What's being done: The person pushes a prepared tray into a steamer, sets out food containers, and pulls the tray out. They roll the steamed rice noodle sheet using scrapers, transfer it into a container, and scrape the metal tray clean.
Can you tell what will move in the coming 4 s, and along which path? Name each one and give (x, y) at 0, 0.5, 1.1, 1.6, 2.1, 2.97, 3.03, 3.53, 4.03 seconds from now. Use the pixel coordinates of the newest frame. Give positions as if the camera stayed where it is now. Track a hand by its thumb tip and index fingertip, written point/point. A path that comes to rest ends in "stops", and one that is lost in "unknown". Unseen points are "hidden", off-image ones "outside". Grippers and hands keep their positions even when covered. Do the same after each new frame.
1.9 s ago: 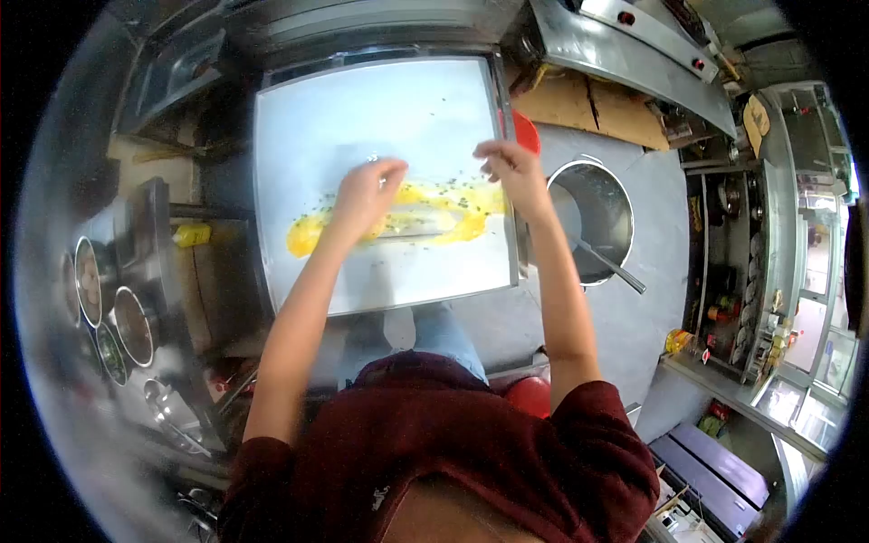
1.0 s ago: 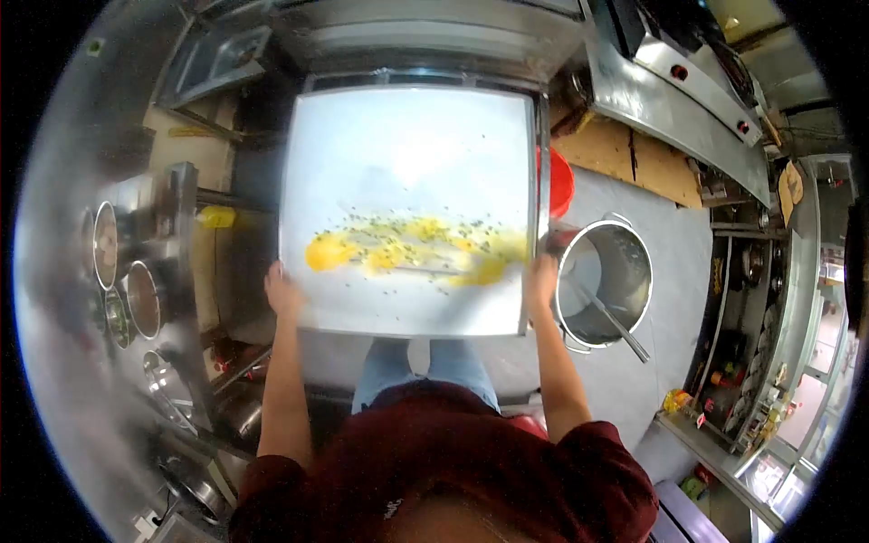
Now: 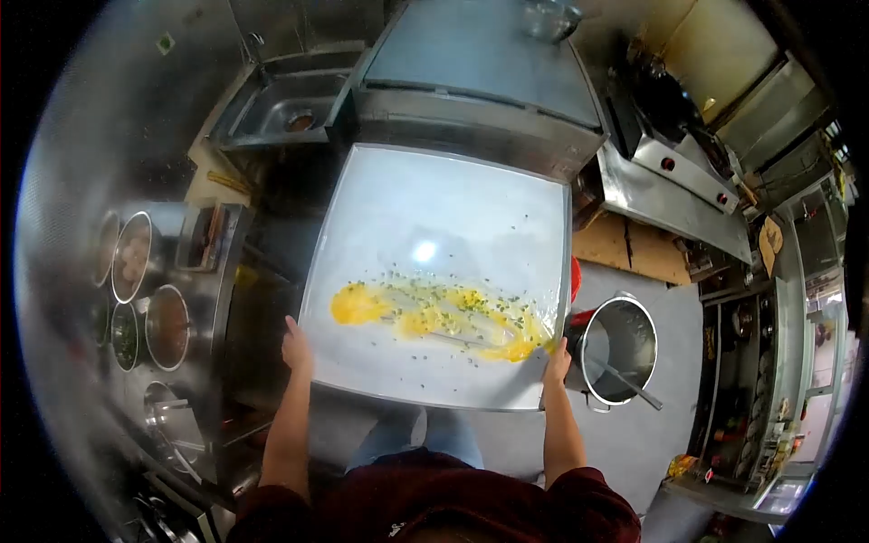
metal hook tool with flat handle: hidden hidden hidden (517, 313) (511, 328) (500, 357) (504, 354) hidden hidden
left hand: (289, 320)/(299, 335) (281, 321)/(291, 334) (293, 225)/(292, 235) (328, 95)/(322, 98) (527, 305)/(524, 286) (248, 448)/(253, 444) (239, 455)/(243, 450) (168, 459)/(162, 459) unknown
right hand: (565, 341)/(551, 345) (551, 330)/(540, 333) (561, 268)/(551, 272) (519, 332)/(517, 335) (484, 354)/(480, 353) (483, 381)/(481, 382) (479, 375)/(477, 375) (381, 379)/(385, 367) unknown

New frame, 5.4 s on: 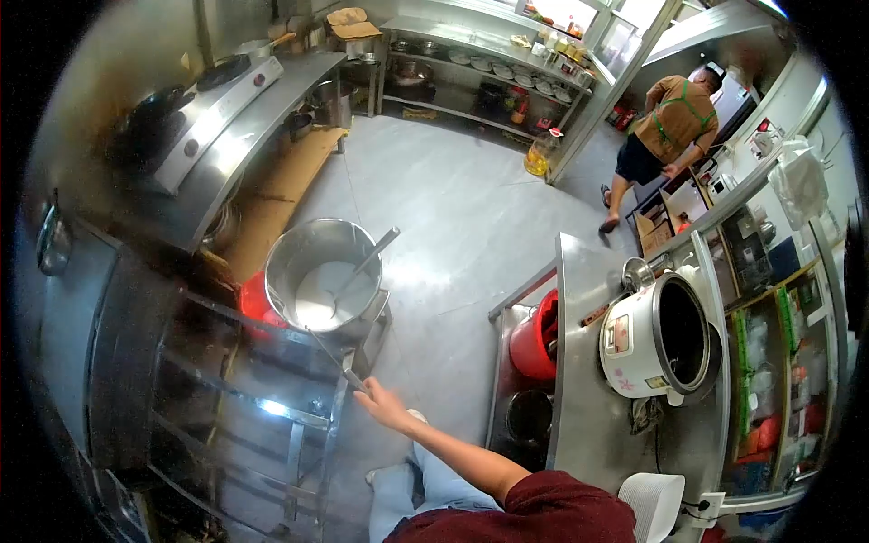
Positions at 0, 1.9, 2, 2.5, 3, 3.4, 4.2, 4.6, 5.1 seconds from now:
metal hook tool with flat handle: (344, 369) (505, 251) (537, 235) (544, 184) (564, 155) (579, 170) (555, 115) (544, 94) (551, 97)
left hand: (311, 541)/(310, 542) (347, 447)/(342, 447) (366, 424)/(360, 426) (403, 313)/(397, 318) (414, 177)/(408, 183) (467, 138)/(462, 141) (474, 106)/(471, 110) (470, 99)/(464, 106) (504, 93)/(497, 96)
right hand: (358, 394)/(365, 386) (511, 275)/(507, 284) (539, 259)/(535, 268) (543, 197)/(540, 205) (563, 162)/(561, 166) (578, 173)/(577, 175) (557, 119)/(558, 123) (548, 97)/(548, 102) (555, 100)/(556, 105)

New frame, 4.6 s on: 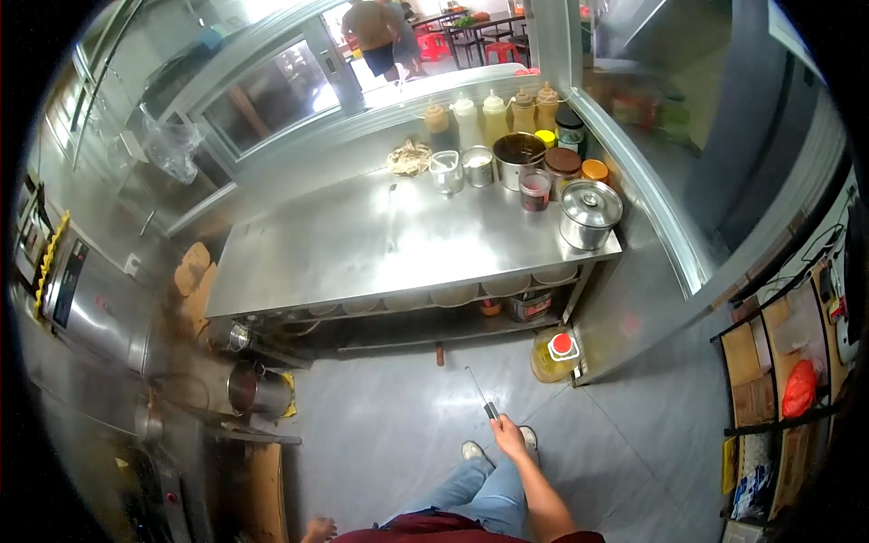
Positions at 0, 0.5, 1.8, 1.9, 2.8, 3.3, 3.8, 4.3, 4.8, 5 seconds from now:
metal hook tool with flat handle: (485, 400) (510, 375) (507, 361) (504, 362) (446, 423) (452, 395) (414, 420) outside outside hidden
left hand: (334, 521)/(336, 520) (371, 515)/(366, 515) (401, 508)/(398, 511) (401, 507)/(397, 510) (372, 523)/(373, 525) (371, 507)/(373, 511) outside outside outside unknown
right hand: (492, 421)/(498, 426) (520, 392)/(527, 397) (522, 372)/(527, 377) (518, 374)/(523, 378) (461, 432)/(471, 433) (468, 403)/(472, 403) (436, 422)/(444, 420) outside outside unknown

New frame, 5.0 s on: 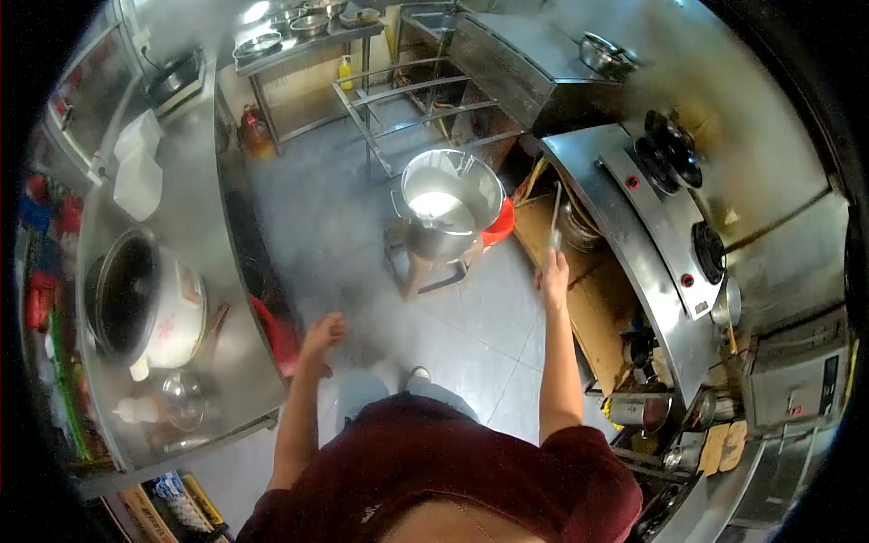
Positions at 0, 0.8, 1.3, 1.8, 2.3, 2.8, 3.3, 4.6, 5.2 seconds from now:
large metal steaming tray: hidden hidden hidden hidden (476, 98) (457, 110) (450, 114) (450, 96) (450, 96)
metal hook tool with flat handle: (555, 228) (464, 86) (479, 79) (483, 79) (429, 86) (404, 104) (400, 111) (452, 58) (412, 104)
left hand: (333, 318)/(340, 319) (259, 130)/(262, 136) (308, 88)/(306, 92) (315, 83)/(309, 86) (296, 81)/(293, 87) (282, 89)/(278, 93) (326, 72)/(323, 78) (319, 87)/(316, 92) (406, 100)/(407, 104)
right hand: (550, 250)/(543, 260) (461, 89)/(457, 96) (473, 82)/(471, 89) (474, 80)/(474, 88) (418, 88)/(417, 97) (392, 105)/(391, 114) (387, 111)/(386, 120) (439, 60)/(436, 62) (394, 99)/(391, 101)

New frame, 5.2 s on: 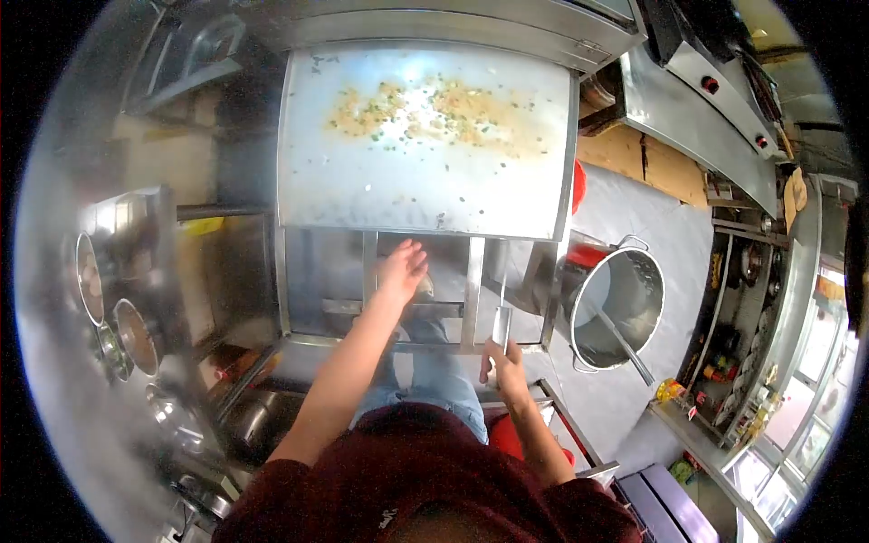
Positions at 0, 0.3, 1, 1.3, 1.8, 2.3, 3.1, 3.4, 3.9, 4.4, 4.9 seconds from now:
metal hook tool with flat handle: (502, 304) (519, 306) (517, 270) (484, 221) (448, 99) (447, 107) (436, 103) (440, 112) (449, 117) (459, 110) (465, 97)
steel steamer flap door: (434, 35) (434, 35) (434, 35) (434, 35) (434, 35) (434, 35) (434, 35) (434, 35) (434, 35) (423, 51) (432, 53)
left hand: (410, 248)/(410, 241) (405, 237)/(408, 230) (346, 264)/(360, 250) (261, 328)/(268, 315) (274, 399)/(277, 390) (273, 394)/(279, 391) (289, 403)/(294, 407) (290, 410)/(297, 412) (283, 375)/(293, 374) (308, 343)/(317, 341) (311, 332)/(322, 331)
right hand: (490, 344)/(488, 349) (502, 343)/(501, 346) (514, 302)/(499, 309) (486, 244)/(472, 255) (443, 118)/(442, 131) (450, 124)/(451, 138) (443, 121)/(438, 137) (440, 126)/(437, 142) (456, 132)/(448, 148) (464, 128)/(461, 141) (468, 121)/(469, 135)

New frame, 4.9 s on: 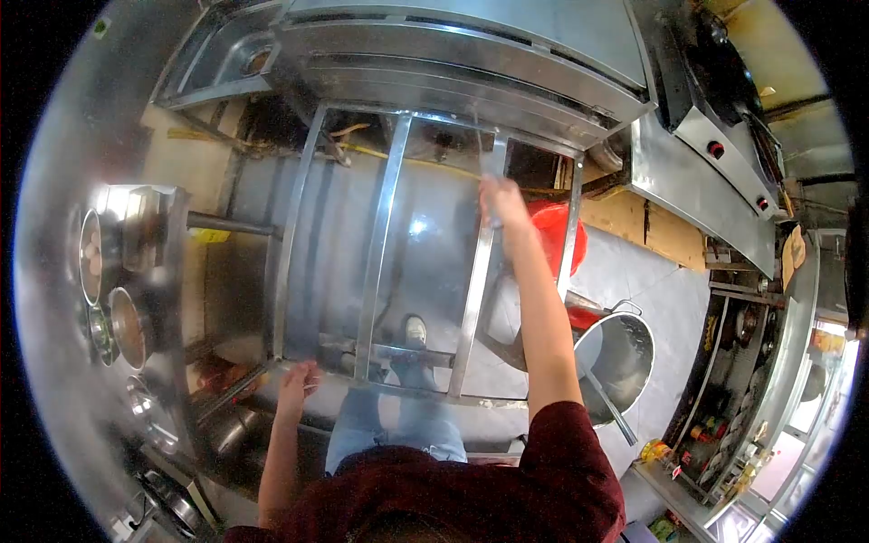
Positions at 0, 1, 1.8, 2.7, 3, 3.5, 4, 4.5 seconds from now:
metal hook tool with flat handle: (483, 155) (487, 346) (538, 518) (623, 529) (673, 503) (678, 503) (683, 508) (677, 517)
left hand: (303, 365)/(313, 365) (310, 364)/(312, 362) (462, 455)/(463, 450) (637, 493)/(631, 491) (687, 479)/(682, 477) (690, 490)/(685, 487) (728, 516)/(732, 512) (750, 519)/(757, 511)
right hand: (484, 179)/(482, 193) (481, 351)/(474, 355) (523, 521)/(515, 520) (614, 530)/(610, 528) (663, 508)/(658, 507) (673, 505)/(668, 504) (679, 509)/(675, 509) (675, 517)/(672, 516)

